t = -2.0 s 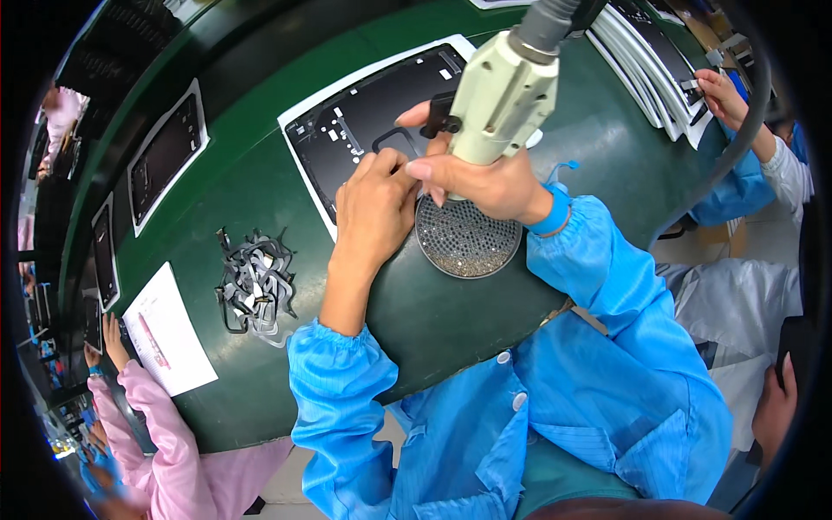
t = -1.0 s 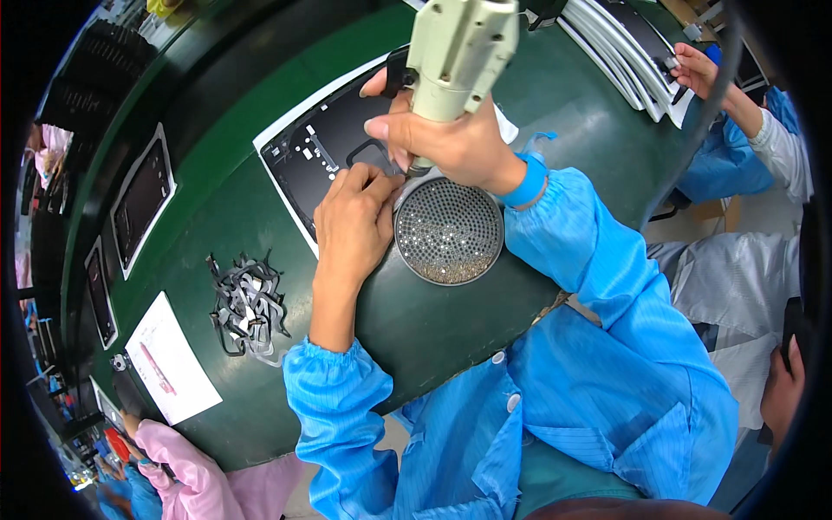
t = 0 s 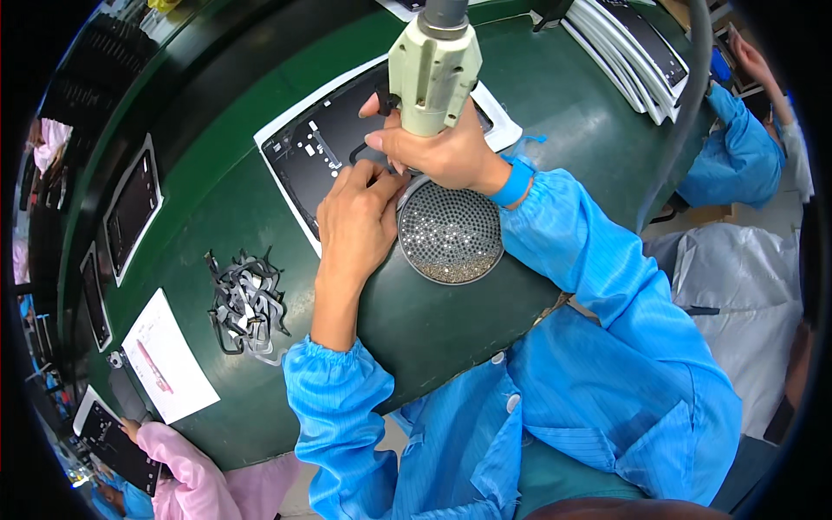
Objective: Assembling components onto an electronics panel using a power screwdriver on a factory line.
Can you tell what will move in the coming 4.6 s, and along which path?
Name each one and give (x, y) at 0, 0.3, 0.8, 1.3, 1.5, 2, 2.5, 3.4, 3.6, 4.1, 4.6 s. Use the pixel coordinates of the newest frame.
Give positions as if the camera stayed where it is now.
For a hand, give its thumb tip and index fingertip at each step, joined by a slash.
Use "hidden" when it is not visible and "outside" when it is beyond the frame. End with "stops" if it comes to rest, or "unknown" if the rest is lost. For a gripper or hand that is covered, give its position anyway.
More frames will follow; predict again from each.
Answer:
cream power screwdriver: (433, 81) (492, 96) (445, 124) (433, 69) (410, 76) (402, 83) (400, 87) (537, 71) (544, 66) (540, 64) (527, 49)
black panel on white foam sheet: (364, 133) (364, 133) (364, 133) (364, 133) (364, 133) (364, 133) (364, 133) (369, 109) (331, 112) (217, 130) (138, 229)
left hand: (398, 193)/(404, 180) (394, 194)/(398, 183) (386, 196)/(390, 182) (382, 196)/(385, 179) (384, 194)/(384, 177) (384, 195)/(383, 179) (379, 197)/(377, 181) (289, 188)/(304, 191) (213, 180)/(226, 179) (175, 226)/(168, 228) (230, 321)/(226, 325)
right hand: (373, 143)/(374, 124) (398, 163)/(388, 116) (385, 198)/(379, 170) (362, 142)/(353, 108) (358, 135)/(353, 106) (355, 144)/(350, 121) (354, 148)/(347, 122) (517, 146)/(481, 123) (505, 127)/(479, 100) (496, 119)/(476, 92) (487, 112)/(471, 87)

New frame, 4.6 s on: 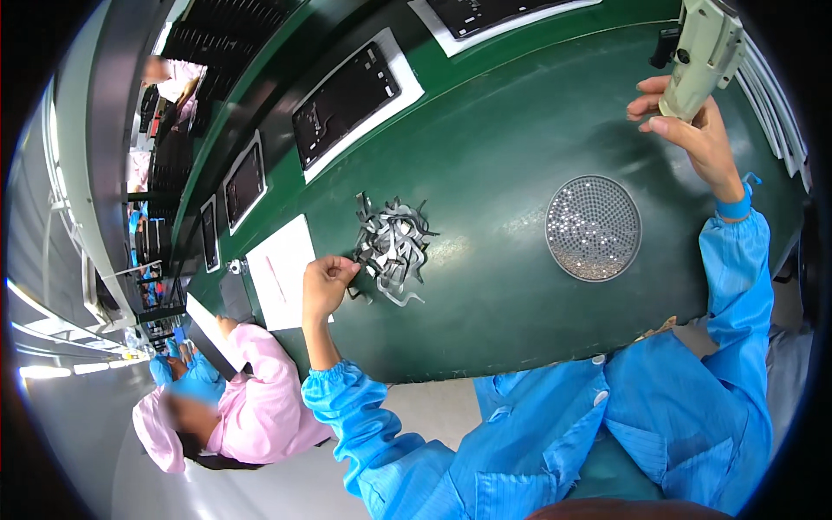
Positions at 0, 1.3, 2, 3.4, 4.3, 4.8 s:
cream power screwdriver: (702, 62) (676, 56) (676, 56) (676, 56) (676, 56) (691, 56)
black panel on white foam sheet: hidden (468, 10) (510, 11) (524, 92) stops
black flex cable: (356, 276) hidden hidden (533, 106) (528, 106) (538, 111)
left hand: (357, 268)/(352, 271) (475, 88)/(464, 81) (481, 64)/(471, 53) (536, 156)/(536, 147) (534, 160)/(549, 144) (552, 168)/(565, 154)
right hand: (657, 122)/(641, 86) (586, 193)/(590, 181) (592, 201)/(609, 195) (567, 146)/(564, 145) (620, 135)/(619, 128) (625, 97)/(606, 48)

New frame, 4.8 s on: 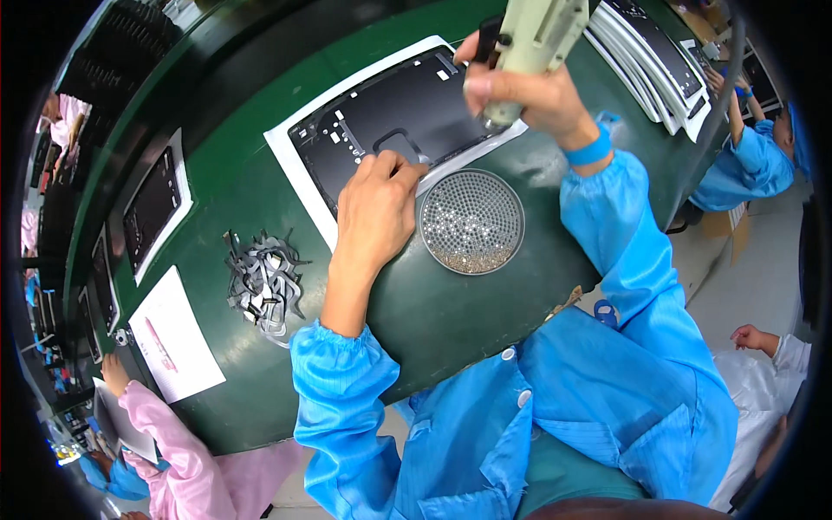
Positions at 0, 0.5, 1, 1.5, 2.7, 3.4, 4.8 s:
cream power screwdriver: (536, 39) (485, 106) (484, 113) (477, 119) (478, 126) (476, 68) (481, 130)
black flex cable: (395, 133) (382, 141) (385, 139) (384, 140) (380, 143) (386, 142) (378, 148)
left hand: (413, 186)/(423, 170) (410, 190)/(411, 189) (411, 190)/(410, 188) (411, 191)/(409, 192) (409, 192)/(406, 190) (404, 192)/(424, 173) (405, 195)/(405, 192)
right hand: (476, 87)/(458, 52) (407, 170)/(398, 125) (407, 177)/(402, 139) (407, 186)/(398, 150) (403, 190)/(394, 154) (402, 122)/(399, 90) (405, 200)/(396, 159)

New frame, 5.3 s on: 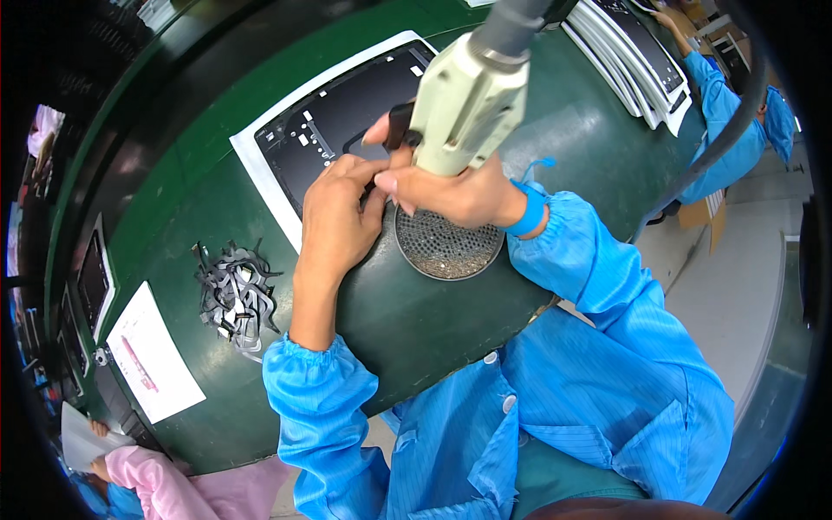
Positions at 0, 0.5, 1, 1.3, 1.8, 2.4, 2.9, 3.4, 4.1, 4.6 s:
cream power screwdriver: (468, 107) (421, 53) (416, 70) (414, 70) (545, 67) (531, 96) (555, 60) (544, 56) (544, 61) (517, 5)
black panel on white foam sheet: (354, 121) (354, 121) (354, 121) (354, 121) (357, 131) (200, 95) (166, 138) stops
black flex cable: hidden hidden hidden hidden hidden hidden hidden (220, 296) (287, 278) (319, 163)
left hand: (386, 189)/(391, 171) (389, 193)/(384, 171) (389, 194)/(379, 181) (390, 192)/(379, 181) (291, 203)/(268, 223) (109, 155)/(93, 168) (177, 282)/(167, 288) (219, 303)/(215, 307) (276, 301)/(264, 299) (329, 234)/(333, 227)
right hand: (382, 179)/(375, 137) (354, 124)/(344, 94) (355, 136)/(347, 110) (356, 138)/(348, 114) (456, 113)/(453, 69) (477, 133)/(495, 74) (485, 101)/(482, 50) (470, 113)/(476, 67) (483, 107)/(483, 69) (456, 190)/(461, 147)

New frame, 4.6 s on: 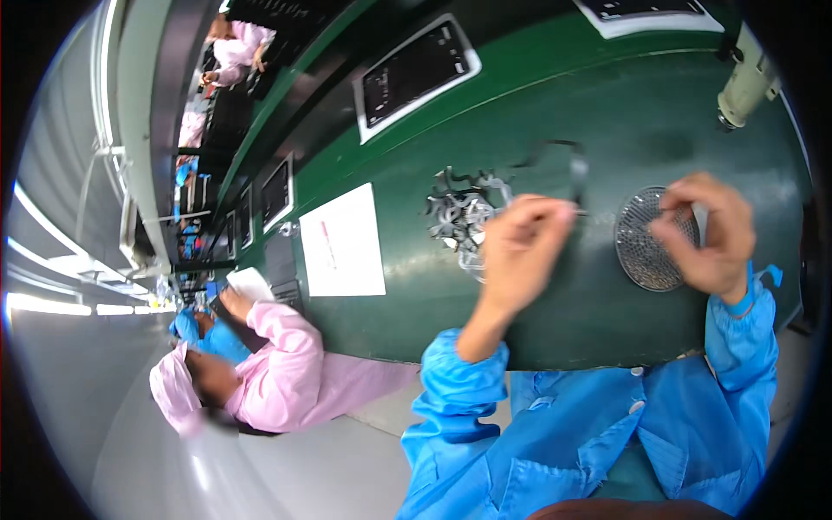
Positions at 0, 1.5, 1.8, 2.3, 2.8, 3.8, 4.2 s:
black panel on white foam sheet: (643, 10) (643, 10) outside (636, 91) (622, 91) stops
black flex cable: (569, 147) (640, 141) (671, 115) (689, 90) (653, 92) (637, 100) (635, 103)
left hand: (564, 210)/(568, 206) (637, 61)/(636, 31) (588, 34)/(587, 21) (615, 143)/(615, 130) (640, 154)/(637, 147) (647, 153)/(641, 142) (644, 154)/(646, 147)
right hand: (673, 219)/(688, 187) (659, 251)/(663, 236) (677, 228)/(689, 225) (693, 167)/(696, 163) (671, 133)/(669, 130) (667, 155)/(662, 147) (748, 126)/(778, 115)

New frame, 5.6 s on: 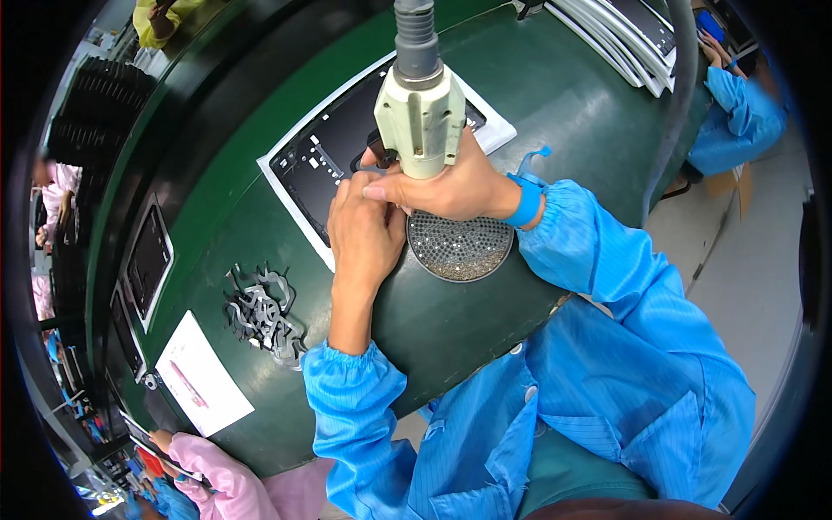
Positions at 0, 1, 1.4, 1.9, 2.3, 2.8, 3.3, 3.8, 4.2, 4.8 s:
cream power screwdriver: (420, 120) (423, 67) (417, 74) (413, 81) (448, 131) (441, 152) (401, 74) (395, 82) (397, 91) (401, 94)
right hand: (371, 191)/(367, 156) (358, 147)/(355, 112) (356, 142)/(356, 114) (363, 154)/(357, 126) (385, 217)/(367, 165) (384, 230)/(365, 177) (346, 160)/(338, 127) (342, 162)/(336, 132) (345, 170)/(338, 140) (347, 172)/(334, 136)

